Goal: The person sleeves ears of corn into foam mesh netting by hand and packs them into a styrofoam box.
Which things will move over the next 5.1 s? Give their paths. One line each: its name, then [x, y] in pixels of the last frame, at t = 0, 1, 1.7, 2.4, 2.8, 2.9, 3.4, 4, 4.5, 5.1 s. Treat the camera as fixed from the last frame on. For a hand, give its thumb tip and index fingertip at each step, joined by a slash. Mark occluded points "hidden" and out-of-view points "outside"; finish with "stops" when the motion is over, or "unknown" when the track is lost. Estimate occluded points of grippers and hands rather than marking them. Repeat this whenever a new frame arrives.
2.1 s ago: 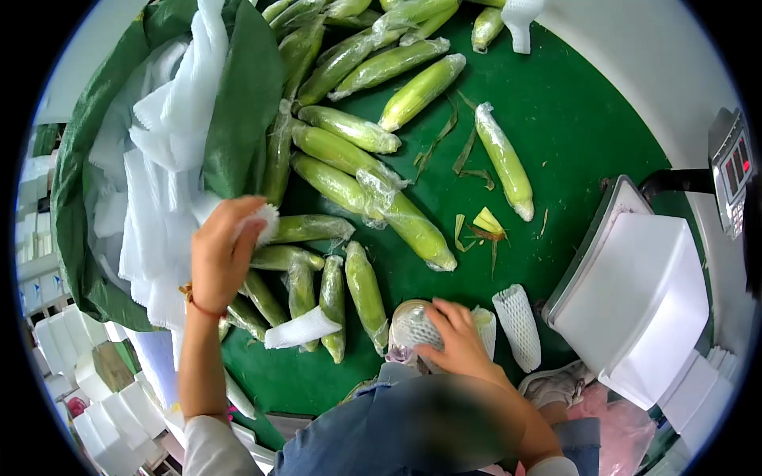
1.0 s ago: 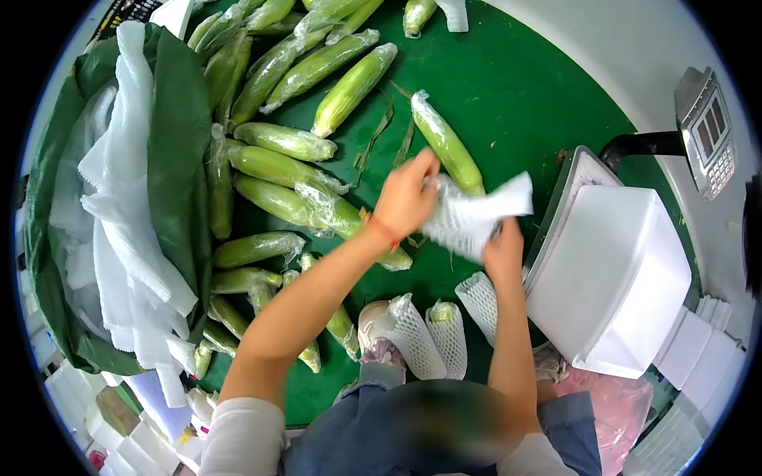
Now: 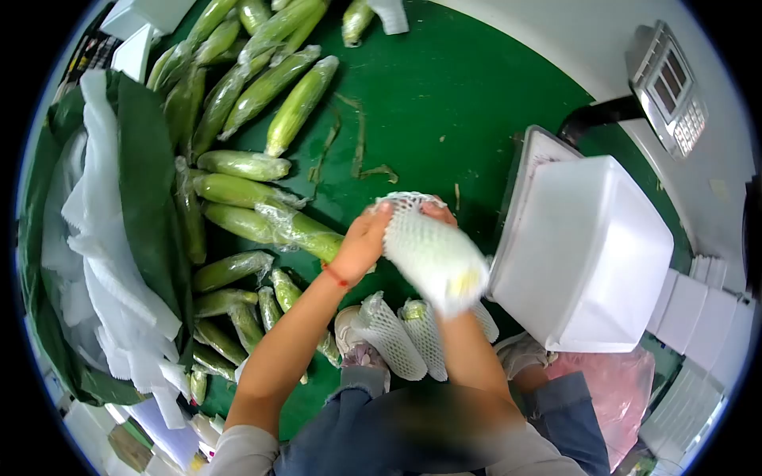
white styrofoam box: [583, 252] [601, 255] [605, 279] [601, 280] [606, 276] [599, 273] [599, 273] [606, 264] [592, 262] [592, 262]
ear of corn: [433, 252] [595, 231] [606, 270] [547, 253] [558, 283] [573, 287] [573, 287] hidden hidden hidden
white foam mesh sleeve: [431, 250] [592, 230] [602, 269] [546, 253] [558, 282] [573, 287] [573, 287] hidden hidden hidden
corn in foam mesh sleeve: [483, 321] [483, 321] [483, 321] [483, 321] [483, 321] [483, 321] [462, 360] [577, 237] [601, 250] [601, 250]
corn in foam mesh sleeve: [425, 338] [425, 338] [425, 338] [425, 338] [425, 338] [425, 338] [425, 338] [425, 338] [430, 337] [640, 341]
corn in foam mesh sleeve: [389, 337] [389, 337] [389, 337] [389, 337] [389, 337] [389, 337] [389, 337] [389, 337] [390, 344] [320, 311]
left hand: [386, 206]/[400, 214] [535, 324]/[554, 309] [533, 336]/[558, 321] [535, 334]/[560, 323] [541, 338]/[575, 313] [496, 341]/[521, 316] [449, 340]/[467, 321] [555, 342]/[569, 323] [393, 345]/[417, 337] [364, 418]/[344, 330]
right hand: [422, 207]/[415, 203] [592, 221]/[584, 200] [626, 249]/[594, 247] [560, 226]/[566, 224] [582, 234]/[589, 225] [597, 303]/[600, 288] [480, 384]/[485, 332] [574, 237]/[583, 221] [456, 381]/[467, 351] [633, 386]/[656, 324]

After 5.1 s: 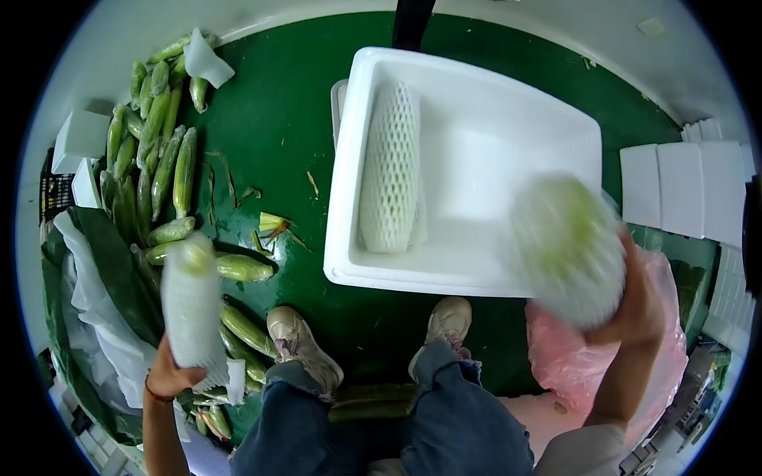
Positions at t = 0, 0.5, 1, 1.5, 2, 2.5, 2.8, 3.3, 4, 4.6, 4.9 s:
white styrofoam box: [464, 176] [464, 176] [474, 167] [480, 164] [396, 172] [377, 164] stops
corn in foam mesh sleeve: [569, 250] [485, 232] [499, 239] [499, 239] hidden hidden hidden hidden hidden hidden hidden
corn in foam mesh sleeve: [194, 309] [520, 181] [508, 201] [463, 209] hidden hidden hidden hidden hidden hidden hidden
white foam mesh sleeve: [236, 381] [236, 381] [236, 381] [236, 381] [207, 392] [239, 380] [245, 375] [222, 329] [237, 323] [205, 346] [404, 123]
ear of corn: [248, 331] [248, 331] [248, 331] [248, 331] [248, 331] [248, 331] [248, 331] [216, 315] [245, 320] [218, 348] [381, 123]
left hand: [206, 375]/[198, 316] [469, 203]/[500, 153] [472, 195]/[482, 183] [395, 190]/[439, 140] [225, 376]/[216, 365] [206, 326]/[201, 325] [227, 358]/[235, 351] [207, 337]/[205, 325] [240, 320]/[238, 318] [174, 330]/[157, 314] [130, 350]/[110, 350]
right hand: [565, 328]/[560, 215] [505, 293]/[497, 246] [469, 300]/[485, 274] [475, 290]/[493, 266] [383, 306]/[363, 286] [217, 316]/[220, 313] [243, 324]/[244, 332] [229, 323]/[230, 314] [231, 304]/[230, 301] [197, 330]/[208, 337] [376, 237]/[364, 130]

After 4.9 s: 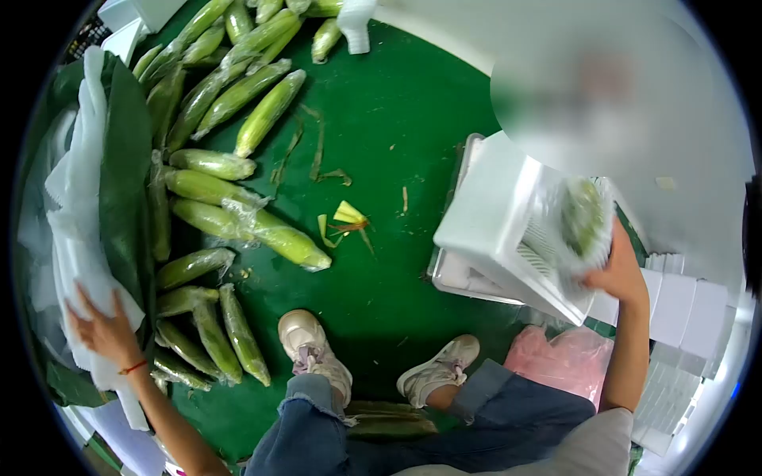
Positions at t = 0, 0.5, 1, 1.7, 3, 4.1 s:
white foam mesh sleeve: hidden [111, 340] [347, 335] [331, 351] [309, 401] [290, 395]
ear of corn: [244, 334] [244, 334] [237, 324] [244, 294] [261, 331] [264, 333]
ear of corn: [217, 340] [217, 340] [210, 323] [244, 269] stops
left hand: [101, 288]/[75, 279] [132, 335]/[119, 324] [260, 352]/[220, 327] [295, 322]/[283, 305] [269, 367]/[260, 369] [247, 335]/[254, 345]
right hand: [568, 281]/[569, 219] [519, 242]/[531, 183] [318, 306]/[318, 274] [306, 312]/[294, 286] [286, 324]/[283, 318] [278, 319]/[277, 313]

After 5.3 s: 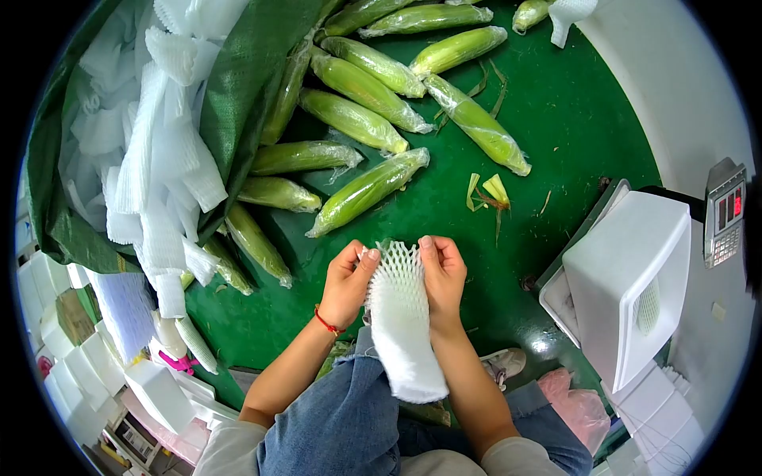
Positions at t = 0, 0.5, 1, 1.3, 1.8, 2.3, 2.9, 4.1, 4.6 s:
white foam mesh sleeve: hidden hidden hidden hidden [646, 290] [646, 290] [650, 307] hidden hidden
ear of corn: hidden hidden hidden hidden [646, 290] [646, 290] [650, 307] hidden hidden
white foam mesh sleeve: [402, 321] [399, 300] [393, 272] [370, 291] [581, 374] [644, 408] [637, 395] [627, 308] hidden
ear of corn: [400, 297] [398, 291] [392, 280] [366, 300] [576, 377] [650, 411] [643, 398] [627, 309] hidden
left hand: [376, 251]/[370, 268] [375, 239]/[369, 255] [379, 224]/[370, 241] [368, 221]/[377, 227] [603, 303]/[604, 289] [649, 349]/[658, 349] [654, 314]/[660, 317] [526, 336]/[559, 329] [200, 312]/[176, 288]
right hand: [426, 238]/[420, 243] [425, 227]/[417, 234] [416, 216]/[409, 224] [415, 205]/[405, 207] [593, 376]/[557, 340] [639, 430]/[650, 392] [634, 414]/[638, 381] [618, 332]/[634, 304] [637, 363]/[650, 339]

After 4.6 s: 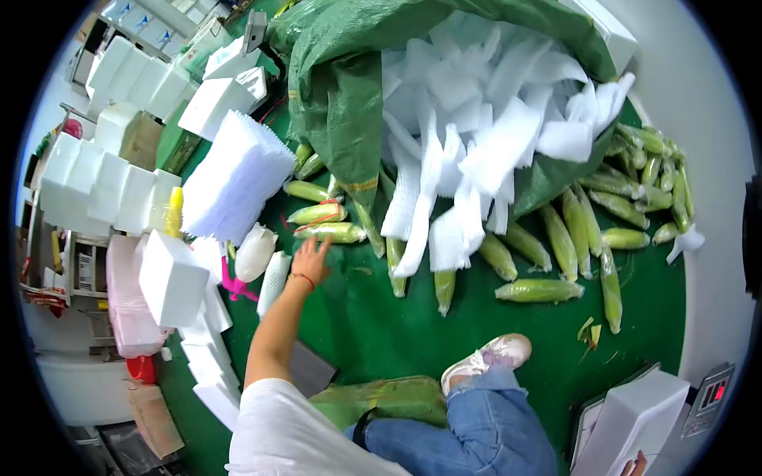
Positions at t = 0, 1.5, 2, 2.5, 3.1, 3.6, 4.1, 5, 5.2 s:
ear of corn: [444, 286] [469, 269] [581, 298] [579, 296] [580, 304] [580, 304] [580, 304] [577, 343] [553, 366]
white foam mesh sleeve: hidden hidden hidden hidden [576, 122] [569, 362] [529, 412] [552, 395] [544, 368]
ear of corn: [396, 264] [396, 264] [396, 264] [499, 270] [567, 274] stops
ear of corn: [331, 233] [427, 318] [538, 309] [522, 312] stops
ear of corn: [318, 214] [418, 281] [554, 289] [542, 287] stops
red plastic string: [307, 214] [366, 259] [472, 290] [477, 309] stops
left hand: [330, 271]/[331, 236] [437, 315]/[425, 270] [542, 304]/[553, 283] [495, 289]/[493, 260] [567, 139]/[563, 112] [600, 371]/[612, 357] [570, 375]/[575, 366] [581, 345]/[587, 333] [566, 339]/[566, 342]
right hand: [630, 462]/[641, 452] [469, 288]/[481, 289] [559, 329]/[571, 325] [558, 321]/[580, 314] [558, 357]/[562, 348] [577, 387]/[584, 380] [577, 383]/[571, 370] [582, 358]/[588, 342] [575, 358]/[573, 356]

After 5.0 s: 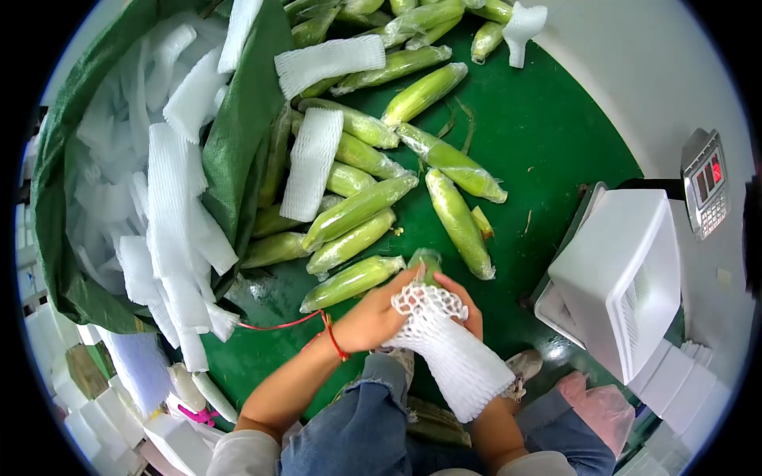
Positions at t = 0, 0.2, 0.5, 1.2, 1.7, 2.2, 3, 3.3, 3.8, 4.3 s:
ear of corn: [452, 163] [452, 163] [452, 163] [452, 163] [452, 163] [452, 163] [447, 162] [454, 230] [419, 306] [632, 384]
ear of corn: [426, 283] [436, 309] [445, 316] [456, 324] [669, 298] [645, 283] stops
white foam mesh sleeve: [452, 349] [435, 308] [448, 331] [454, 328] [667, 297] [644, 286] stops
white foam mesh sleeve: [311, 164] [311, 164] [311, 164] [311, 164] [356, 156] [476, 366] [495, 192] [464, 269] [426, 302] [634, 384]
left hand: [416, 299]/[424, 268] [417, 280]/[425, 278] [427, 282]/[432, 283] [446, 277]/[453, 259] [328, 131]/[325, 80] [503, 300]/[503, 280] [459, 184]/[464, 150] [441, 246]/[455, 215] [410, 282]/[418, 274] [644, 360]/[686, 324]
right hand: [436, 309]/[437, 274] [449, 289]/[445, 290] [457, 291]/[448, 293] [466, 292]/[450, 271] [662, 332]/[689, 298] [515, 296]/[500, 282] [500, 191]/[503, 178] [472, 249]/[465, 225] [432, 284]/[430, 277] [654, 398]/[627, 365]

